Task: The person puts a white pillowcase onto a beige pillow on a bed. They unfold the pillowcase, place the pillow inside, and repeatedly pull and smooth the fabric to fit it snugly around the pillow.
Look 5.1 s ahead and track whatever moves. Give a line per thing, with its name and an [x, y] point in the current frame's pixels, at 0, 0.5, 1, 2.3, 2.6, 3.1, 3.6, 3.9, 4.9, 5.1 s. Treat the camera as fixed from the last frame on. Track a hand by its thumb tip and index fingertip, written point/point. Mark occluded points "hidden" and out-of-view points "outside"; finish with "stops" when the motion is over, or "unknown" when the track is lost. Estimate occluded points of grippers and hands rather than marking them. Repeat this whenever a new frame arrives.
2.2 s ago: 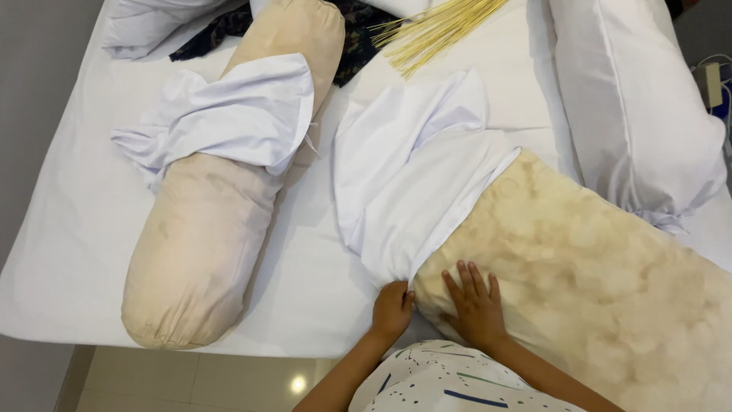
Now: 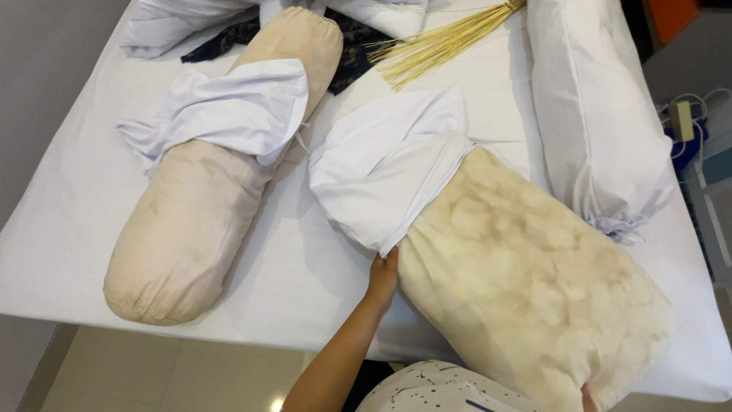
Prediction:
beige stained pillow: hidden hidden hidden [449, 247] [460, 244] [498, 229] [493, 282] [489, 290] [508, 292] [509, 280]
white pillowcase: [387, 166] [382, 167] [341, 202] [356, 164] [348, 142] [378, 73] [389, 168] [388, 171] [392, 186] [393, 178]
left hand: [392, 247]/[397, 248] [422, 257]/[401, 269] [324, 323]/[321, 323] [422, 166]/[423, 167] [446, 142]/[448, 143] [460, 116]/[467, 103] [357, 254]/[357, 242] [356, 253]/[355, 243] [424, 243]/[420, 238] [444, 207]/[442, 199]

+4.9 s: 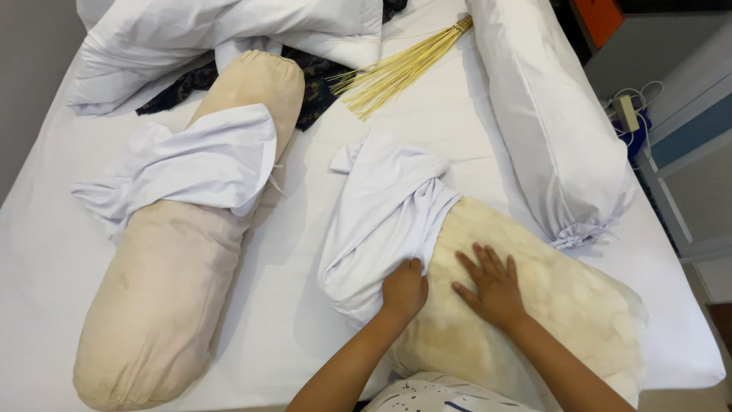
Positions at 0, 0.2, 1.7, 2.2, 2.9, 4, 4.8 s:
beige stained pillow: [515, 315] [511, 297] [561, 270] [543, 291] [532, 285] [548, 318] [516, 291]
white pillowcase: [380, 223] [379, 214] [376, 211] [396, 206] [402, 222] [404, 222] [390, 235]
left hand: [422, 277]/[417, 272] [435, 235]/[431, 228] [478, 192]/[479, 197] [509, 211]/[508, 202] [395, 321]/[388, 314] [432, 289]/[425, 298] [368, 271]/[363, 269]
right hand: [453, 286]/[458, 255] [507, 239]/[521, 227] [485, 258]/[487, 235] [505, 236]/[513, 212] [459, 350]/[459, 318] [481, 252]/[482, 256] [407, 313]/[414, 298]

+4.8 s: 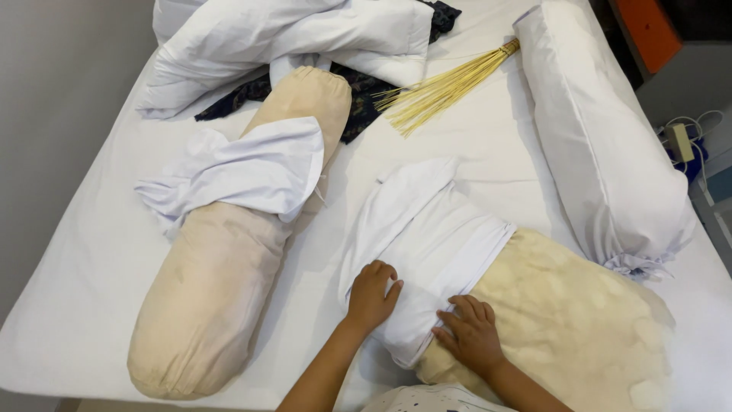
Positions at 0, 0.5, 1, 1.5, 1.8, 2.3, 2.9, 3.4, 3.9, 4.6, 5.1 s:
beige stained pillow: [549, 320] [554, 305] [564, 300] [539, 302] [539, 321] [543, 338] [509, 370] [549, 343] [560, 300] [569, 322] [528, 376]
white pillowcase: [423, 252] [429, 247] [399, 230] [370, 221] [364, 225] [369, 227] [366, 231] [369, 224] [393, 183] [388, 198] [368, 230]
left hand: [399, 285]/[394, 282] [420, 206]/[414, 188] [299, 134]/[298, 127] [279, 226]/[266, 221] [387, 334]/[380, 314] [398, 362]/[390, 338] [392, 293]/[390, 288] [451, 286]/[448, 296] [438, 236]/[431, 234] [480, 252]/[473, 239] [452, 264]/[455, 257]
right hand: [434, 331]/[441, 317] [430, 333]/[437, 326] [438, 324]/[442, 324] [429, 317]/[436, 307] [425, 345]/[437, 315] [452, 396]/[459, 357] [522, 353]/[527, 323] [534, 256]/[541, 251] [465, 248]/[507, 211] [479, 265]/[490, 240] [463, 374]/[475, 311]

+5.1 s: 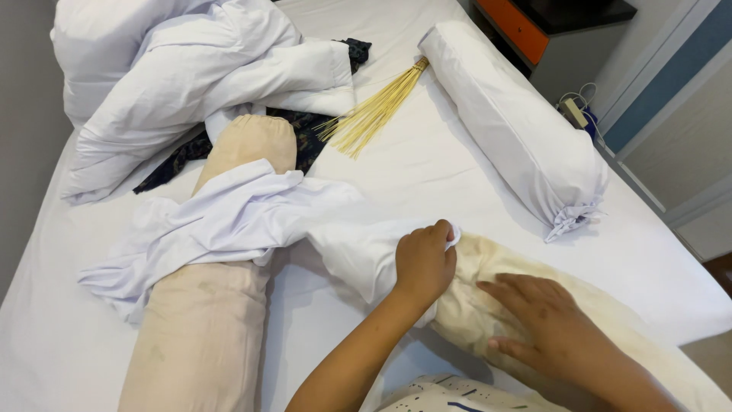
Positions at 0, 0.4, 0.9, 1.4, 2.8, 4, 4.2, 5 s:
beige stained pillow: [543, 326] [523, 349] [543, 371] [550, 368] [513, 330] [553, 368] [549, 384] [521, 393]
white pillowcase: [360, 240] [346, 274] [376, 318] [392, 318] [354, 292] [361, 278] [374, 278] [343, 265]
left hand: [446, 250]/[447, 242] [415, 316]/[415, 307] outside outside [454, 269]/[454, 258] [494, 272]/[495, 276] [484, 301]/[479, 297] [435, 278]/[437, 279]
right hand: [489, 346]/[478, 286] [473, 411]/[482, 335] [460, 404]/[443, 387] outside/[441, 399] [533, 315]/[540, 292] [524, 327]/[544, 310] [504, 356]/[526, 330] [471, 401]/[479, 323]

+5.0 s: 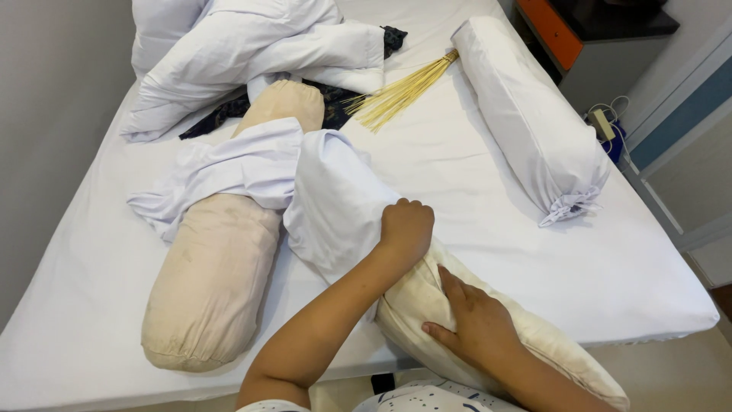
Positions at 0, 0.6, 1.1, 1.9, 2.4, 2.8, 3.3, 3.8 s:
beige stained pillow: [469, 326] [495, 329] [494, 323] [499, 286] [511, 287] [510, 269] [482, 270] [471, 279]
white pillowcase: [341, 206] [374, 204] [381, 208] [408, 214] [408, 209] [404, 190] [373, 191] [370, 211]
left hand: [416, 229]/[418, 230] [439, 265]/[448, 253] [428, 297]/[426, 294] [395, 304]/[392, 293] [398, 280]/[400, 280] [414, 239]/[415, 254] [421, 254]/[409, 262] [402, 267]/[398, 258]
right hand: [427, 327]/[445, 267] [458, 279]/[462, 250] [460, 267]/[464, 233] [507, 292]/[526, 265] [450, 335]/[466, 292] [486, 270]/[486, 247] [450, 271]/[462, 246] [445, 283]/[456, 261]

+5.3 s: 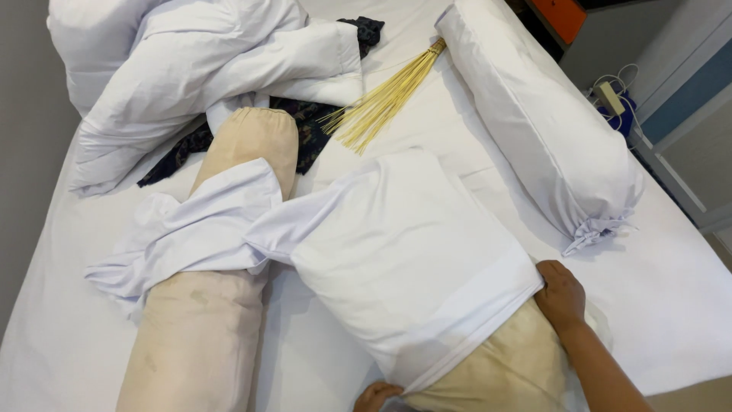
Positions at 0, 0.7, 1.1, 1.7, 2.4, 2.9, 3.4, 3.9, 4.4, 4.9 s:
beige stained pillow: [503, 366] [471, 355] [415, 376] [422, 378] [423, 394] [435, 380] [543, 397] [530, 347] [542, 348] [570, 339]
white pillowcase: [406, 263] [415, 241] [400, 240] [403, 245] [403, 259] [401, 248] [427, 199] [379, 275] [390, 258] [399, 256]
left hand: [400, 405]/[395, 383] [382, 322]/[373, 301] [319, 314]/[319, 303] [332, 313]/[331, 315] [324, 372]/[324, 366] [310, 334]/[321, 328] [399, 336]/[407, 321] [428, 387]/[420, 358] [437, 283]/[441, 263] [508, 229]/[507, 234]
right hand: [536, 280]/[534, 270] [533, 259]/[523, 257] [500, 314]/[494, 306] [509, 313]/[509, 301] [525, 353]/[517, 344] [509, 305]/[520, 280] [513, 354]/[497, 298] outside/[434, 405] [524, 406]/[536, 364] outside/[544, 373]

